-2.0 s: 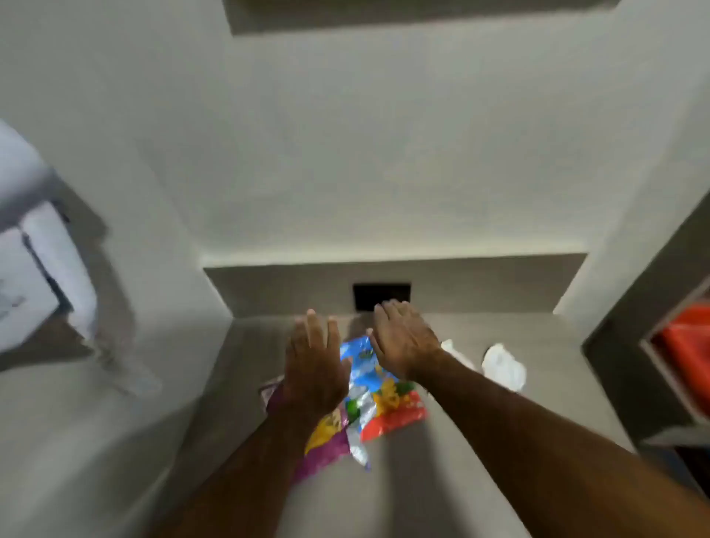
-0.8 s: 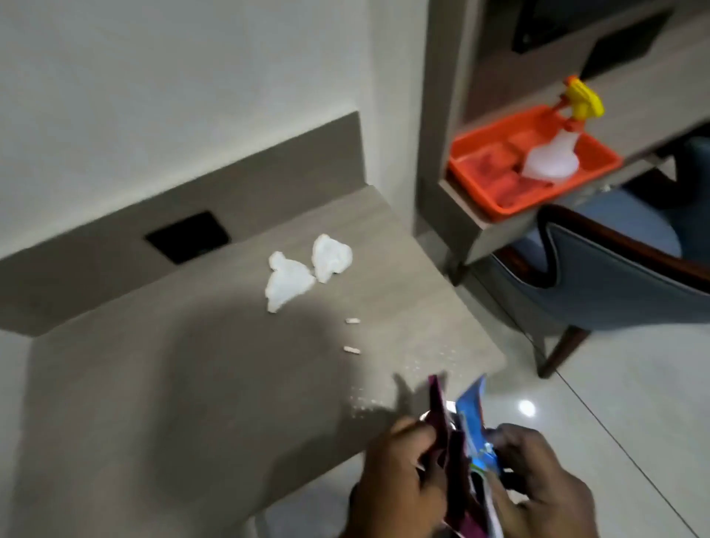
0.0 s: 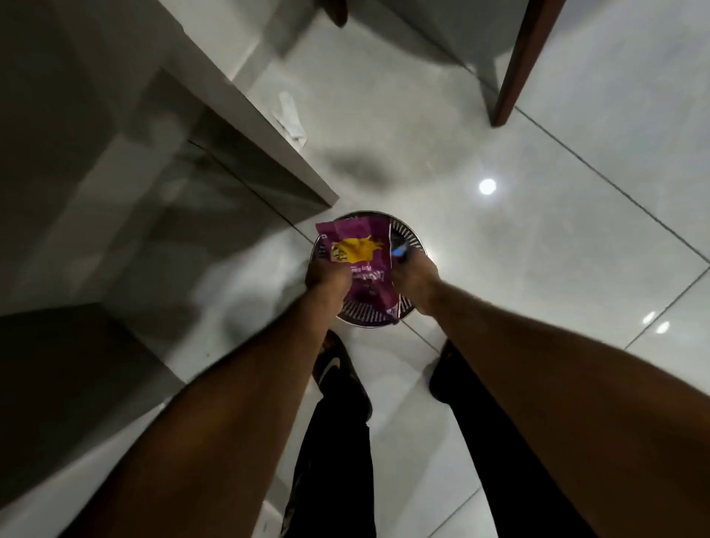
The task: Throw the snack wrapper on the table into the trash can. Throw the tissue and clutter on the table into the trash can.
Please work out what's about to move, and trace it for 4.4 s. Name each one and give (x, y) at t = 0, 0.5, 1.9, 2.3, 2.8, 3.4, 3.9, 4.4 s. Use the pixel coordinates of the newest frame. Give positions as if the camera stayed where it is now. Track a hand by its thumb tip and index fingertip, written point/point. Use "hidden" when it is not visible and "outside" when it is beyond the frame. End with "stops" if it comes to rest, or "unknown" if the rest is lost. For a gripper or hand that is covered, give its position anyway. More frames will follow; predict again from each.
purple snack wrapper: (361, 261) (381, 257) stops
blue and red snack wrapper: (398, 253) (350, 244) stops
larger white tissue: hidden hidden outside (349, 306) (359, 272) stops
smaller white tissue: hidden hidden outside (411, 303) (388, 288) (372, 287) stops
left hand: (347, 267)/(341, 267) (365, 300)/(374, 291) unknown
right hand: (389, 264)/(390, 260) (491, 304)/(474, 296) unknown

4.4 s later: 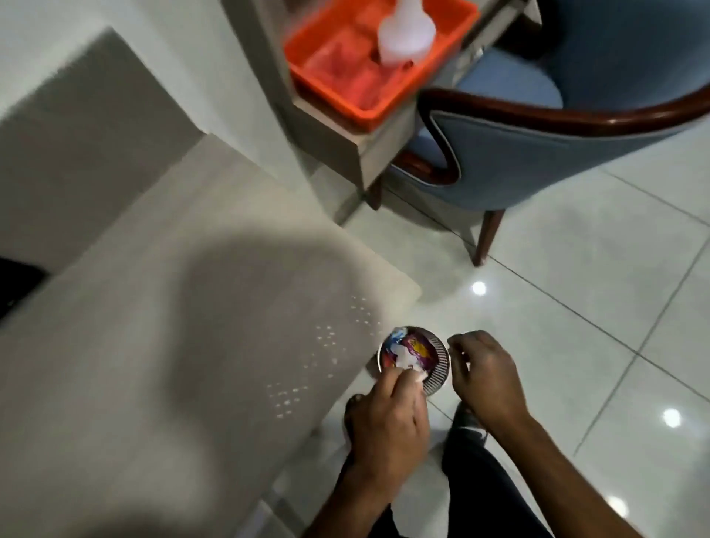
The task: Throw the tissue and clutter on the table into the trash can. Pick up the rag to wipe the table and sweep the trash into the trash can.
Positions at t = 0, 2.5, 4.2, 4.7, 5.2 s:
metal mesh trash can: (413, 361) (413, 361) (431, 401) (409, 435) (386, 468)
orange-red rag: (349, 69) (301, 28) (514, 392) (423, 399) (307, 407)
left hand: (415, 381)/(420, 375) (298, 188)/(242, 175) (416, 429)/(412, 412) unknown
right hand: (457, 358)/(452, 350) (343, 48)/(332, 16) (491, 390)/(491, 360) unknown

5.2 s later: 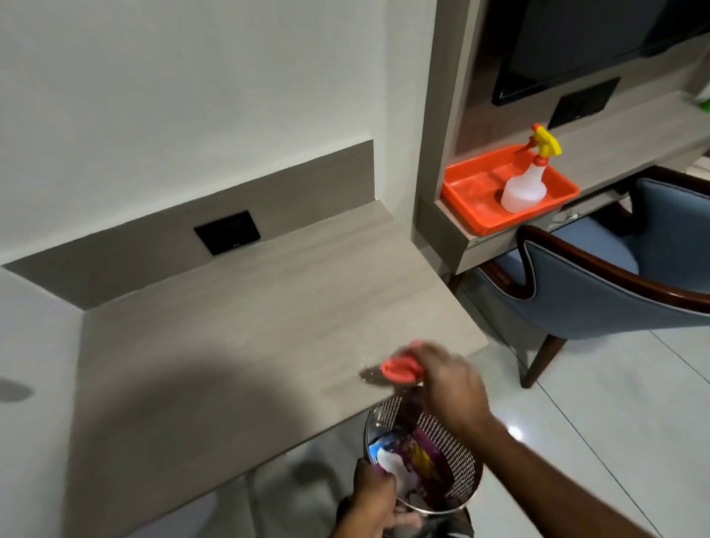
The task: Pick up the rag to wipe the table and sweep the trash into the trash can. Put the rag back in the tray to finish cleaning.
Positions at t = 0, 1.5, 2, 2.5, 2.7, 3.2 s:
metal mesh trash can: (423, 457) (446, 454) (516, 443) hidden hidden hidden
orange-red rag: (404, 367) (465, 477) (554, 415) (585, 252) (530, 198) (481, 197)
left hand: (391, 480)/(383, 467) (429, 475)/(431, 464) (560, 409)/(546, 402) (575, 207)/(579, 184) (509, 163)/(504, 148) (466, 188)/(463, 183)
right hand: (418, 378)/(407, 349) (473, 488)/(465, 459) (545, 436)/(561, 419) (595, 283)/(564, 270) (555, 214)/(565, 214) (495, 196)/(491, 199)

